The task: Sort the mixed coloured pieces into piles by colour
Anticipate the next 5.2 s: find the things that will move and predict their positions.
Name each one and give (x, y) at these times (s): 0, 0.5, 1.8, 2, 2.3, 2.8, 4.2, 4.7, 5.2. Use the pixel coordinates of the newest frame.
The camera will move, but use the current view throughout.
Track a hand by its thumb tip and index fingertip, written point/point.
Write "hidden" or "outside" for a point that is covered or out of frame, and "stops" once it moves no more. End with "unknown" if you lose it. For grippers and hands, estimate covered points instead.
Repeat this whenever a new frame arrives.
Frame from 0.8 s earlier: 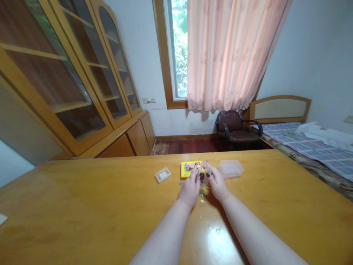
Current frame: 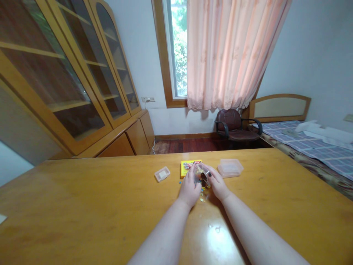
clear plastic box: (202, 172) (204, 171) (209, 167) (205, 168) (207, 171) (202, 170) (223, 159) (233, 161) (234, 162)
left hand: (197, 184)/(195, 164) (195, 182)/(194, 164) (195, 183)/(202, 169) (196, 181)/(196, 164) (204, 183)/(205, 167) (200, 178)/(193, 163) (192, 173)/(189, 163) (191, 178)/(186, 168) (190, 177)/(183, 166)
right hand: (208, 174)/(201, 164) (211, 172)/(203, 165) (220, 166)/(210, 162) (215, 167)/(205, 163) (210, 172)/(203, 161) (211, 166)/(208, 160) (219, 164)/(231, 155) (231, 161)/(244, 159) (201, 176)/(202, 166)

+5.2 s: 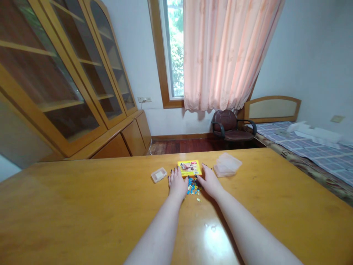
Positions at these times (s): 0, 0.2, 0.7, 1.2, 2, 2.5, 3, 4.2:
yellow plastic box with picture label: (189, 168) (189, 167) (192, 161) (190, 161) (191, 163) (194, 164) stops
left hand: (186, 177)/(179, 167) (186, 175)/(181, 165) (184, 170)/(178, 160) (183, 170)/(175, 160) unknown
right hand: (198, 177)/(198, 166) (197, 178)/(198, 166) (201, 169)/(202, 158) (200, 170)/(201, 160) (203, 169)/(202, 159) (205, 169)/(204, 159) (205, 169)/(204, 163) (216, 163)/(205, 162)

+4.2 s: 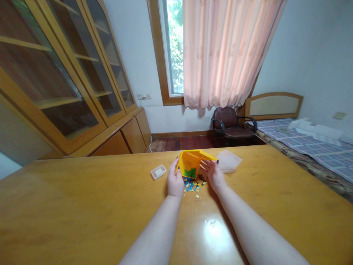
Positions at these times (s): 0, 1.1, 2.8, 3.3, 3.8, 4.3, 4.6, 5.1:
clear plastic box: (229, 159) (229, 159) (229, 159) (227, 158) (226, 158) (226, 158) (226, 158) (198, 160)
yellow plastic box with picture label: (193, 162) (199, 161) hidden (186, 161) stops
left hand: (179, 169)/(178, 159) (185, 177)/(192, 167) unknown
right hand: (216, 160)/(204, 159) (222, 158)/(210, 156) (200, 169)/(198, 163) (220, 162)/(225, 154) (224, 162)/(229, 155) (227, 162)/(234, 156) (226, 161)/(234, 154) (199, 170)/(200, 162)

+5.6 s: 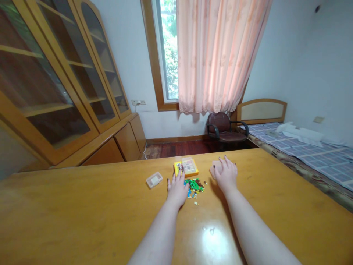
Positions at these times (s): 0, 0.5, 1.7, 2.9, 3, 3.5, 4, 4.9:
clear plastic box: (218, 167) (217, 167) (197, 161) (191, 162) stops
clear plastic box: (219, 174) (219, 174) (219, 174) (219, 172) (218, 172) (188, 156) stops
small clear plastic box: (154, 180) (154, 180) (154, 180) (154, 180) (154, 180) (154, 180) (154, 180) (165, 170)
left hand: (187, 183)/(184, 172) (184, 181)/(182, 172) (188, 183)/(184, 172) (188, 182)/(186, 172) (188, 182)/(186, 172) (189, 183)/(186, 172) (184, 180)/(185, 173) (169, 173)/(161, 163)
right hand: (214, 167)/(218, 160) (214, 169)/(221, 162) (196, 164)/(203, 158) (225, 179)/(220, 167) (222, 176)/(221, 166) (187, 159)/(193, 154) (193, 169)/(200, 157) (197, 180)/(193, 173)

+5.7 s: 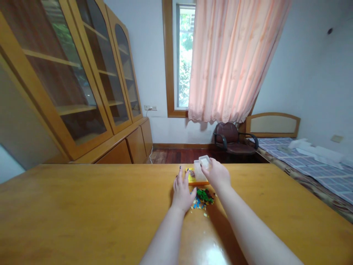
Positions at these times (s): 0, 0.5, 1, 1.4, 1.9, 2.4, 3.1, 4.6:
pile of small coloured pieces: (204, 198) (204, 198) (204, 198) (204, 198) (201, 196) (206, 197) (206, 195) (211, 196)
left hand: (194, 188)/(187, 172) (190, 186)/(185, 173) (190, 186)/(185, 174) (191, 189)/(182, 178) (199, 205)/(191, 191) (204, 204)/(198, 188) (203, 201)/(200, 186) (207, 203)/(202, 186)
right hand: (204, 165)/(209, 161) (199, 177)/(201, 161) (203, 176)/(202, 160) (210, 185)/(216, 175) (202, 202)/(200, 189) (203, 196)/(200, 185) (204, 194)/(201, 185) (211, 185)/(205, 183)

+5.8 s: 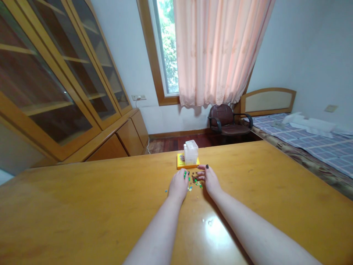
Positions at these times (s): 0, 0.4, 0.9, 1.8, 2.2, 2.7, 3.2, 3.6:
pile of small coloured pieces: (192, 180) (190, 181) (192, 179) (194, 182) (196, 180) (192, 179) (185, 183) (190, 179)
left hand: (187, 174)/(188, 174) (186, 181)/(180, 174) (193, 184)/(190, 172) (197, 186)/(193, 171) (197, 185)/(196, 173) (189, 179)/(189, 177) (205, 196)/(199, 174) (191, 184)/(189, 171)
right hand: (206, 166)/(200, 168) (204, 167)/(198, 168) (192, 180)/(191, 169) (193, 174)/(191, 166) (202, 166)/(194, 167) (201, 168)/(194, 169) (208, 165)/(202, 166) (192, 177)/(190, 170)

